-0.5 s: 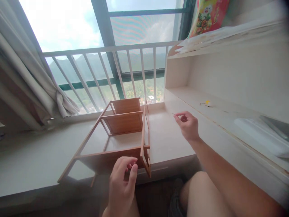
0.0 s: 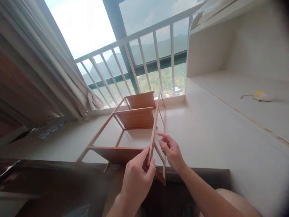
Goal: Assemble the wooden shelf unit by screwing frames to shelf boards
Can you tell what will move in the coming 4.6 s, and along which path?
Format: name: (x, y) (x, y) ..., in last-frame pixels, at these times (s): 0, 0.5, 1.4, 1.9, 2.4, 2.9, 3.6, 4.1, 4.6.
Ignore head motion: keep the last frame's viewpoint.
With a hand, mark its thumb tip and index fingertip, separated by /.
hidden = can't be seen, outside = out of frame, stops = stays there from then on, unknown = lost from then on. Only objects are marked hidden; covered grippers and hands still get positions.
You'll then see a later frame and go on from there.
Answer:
left hand: (152, 161)/(151, 148) (153, 167)/(153, 154) (154, 154)/(153, 146) (148, 152)/(151, 150) (149, 150)/(152, 149) (150, 151)/(153, 149) (158, 154)/(159, 141) stops
right hand: (162, 142)/(158, 136) (161, 151)/(157, 141) (162, 151)/(157, 144) (162, 149)/(160, 148) (161, 147)/(160, 146) (161, 147)/(160, 147) (161, 147)/(160, 148) (161, 147)/(159, 150) (162, 152)/(159, 149)

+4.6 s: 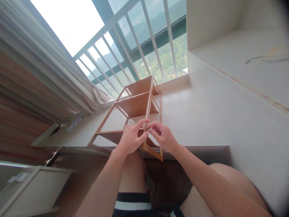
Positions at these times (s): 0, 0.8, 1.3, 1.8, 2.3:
right hand: (150, 131)/(148, 130) (150, 130)/(149, 129) (159, 127)/(158, 128) (173, 137)/(166, 137) (168, 132)/(164, 128)

